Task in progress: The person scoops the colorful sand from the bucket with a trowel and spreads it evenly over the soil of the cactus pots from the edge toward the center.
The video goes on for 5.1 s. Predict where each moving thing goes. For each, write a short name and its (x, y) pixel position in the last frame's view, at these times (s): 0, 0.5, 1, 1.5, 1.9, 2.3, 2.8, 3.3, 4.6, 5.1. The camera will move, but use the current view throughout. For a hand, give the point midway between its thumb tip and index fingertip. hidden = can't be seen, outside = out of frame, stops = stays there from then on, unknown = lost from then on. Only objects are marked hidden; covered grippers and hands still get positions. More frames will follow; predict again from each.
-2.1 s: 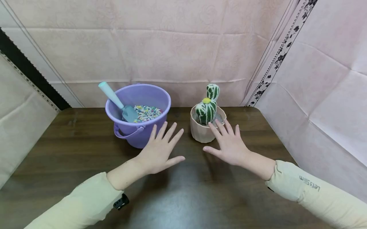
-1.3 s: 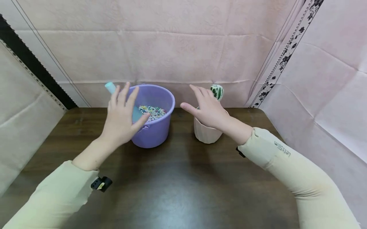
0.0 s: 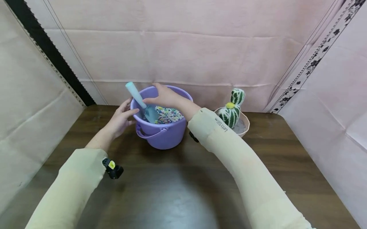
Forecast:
light blue trowel: (143, 106) (141, 106) (145, 105) (173, 97) (176, 102) (176, 103) (176, 104) (174, 105) (163, 102) (167, 98)
right hand: (147, 91) (133, 86) (136, 94) (168, 83) (177, 88) (178, 91) (179, 93) (179, 91) (176, 90) (182, 87)

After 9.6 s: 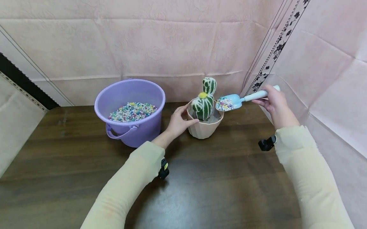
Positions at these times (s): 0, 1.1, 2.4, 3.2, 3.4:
light blue trowel: (247, 99) (247, 99) (242, 88) (243, 89) (250, 85)
right hand: (261, 89) (262, 88) (252, 77) (252, 77) (261, 72)

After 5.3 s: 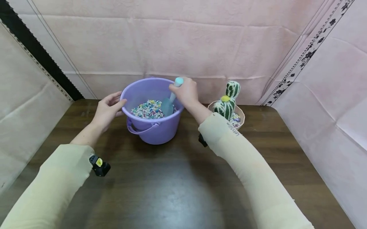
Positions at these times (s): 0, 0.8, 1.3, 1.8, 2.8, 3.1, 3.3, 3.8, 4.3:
light blue trowel: (172, 99) (164, 102) (164, 103) (158, 102) (157, 96) (162, 92) (164, 90) (171, 83) (192, 71)
right hand: (174, 86) (166, 89) (167, 89) (165, 86) (171, 81) (176, 79) (179, 79) (188, 72) (210, 61)

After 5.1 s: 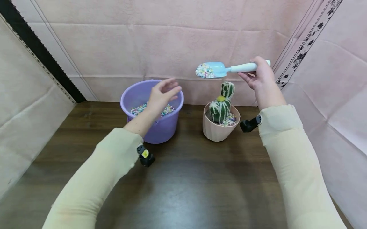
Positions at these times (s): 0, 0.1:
left hand: (176, 83) (185, 85)

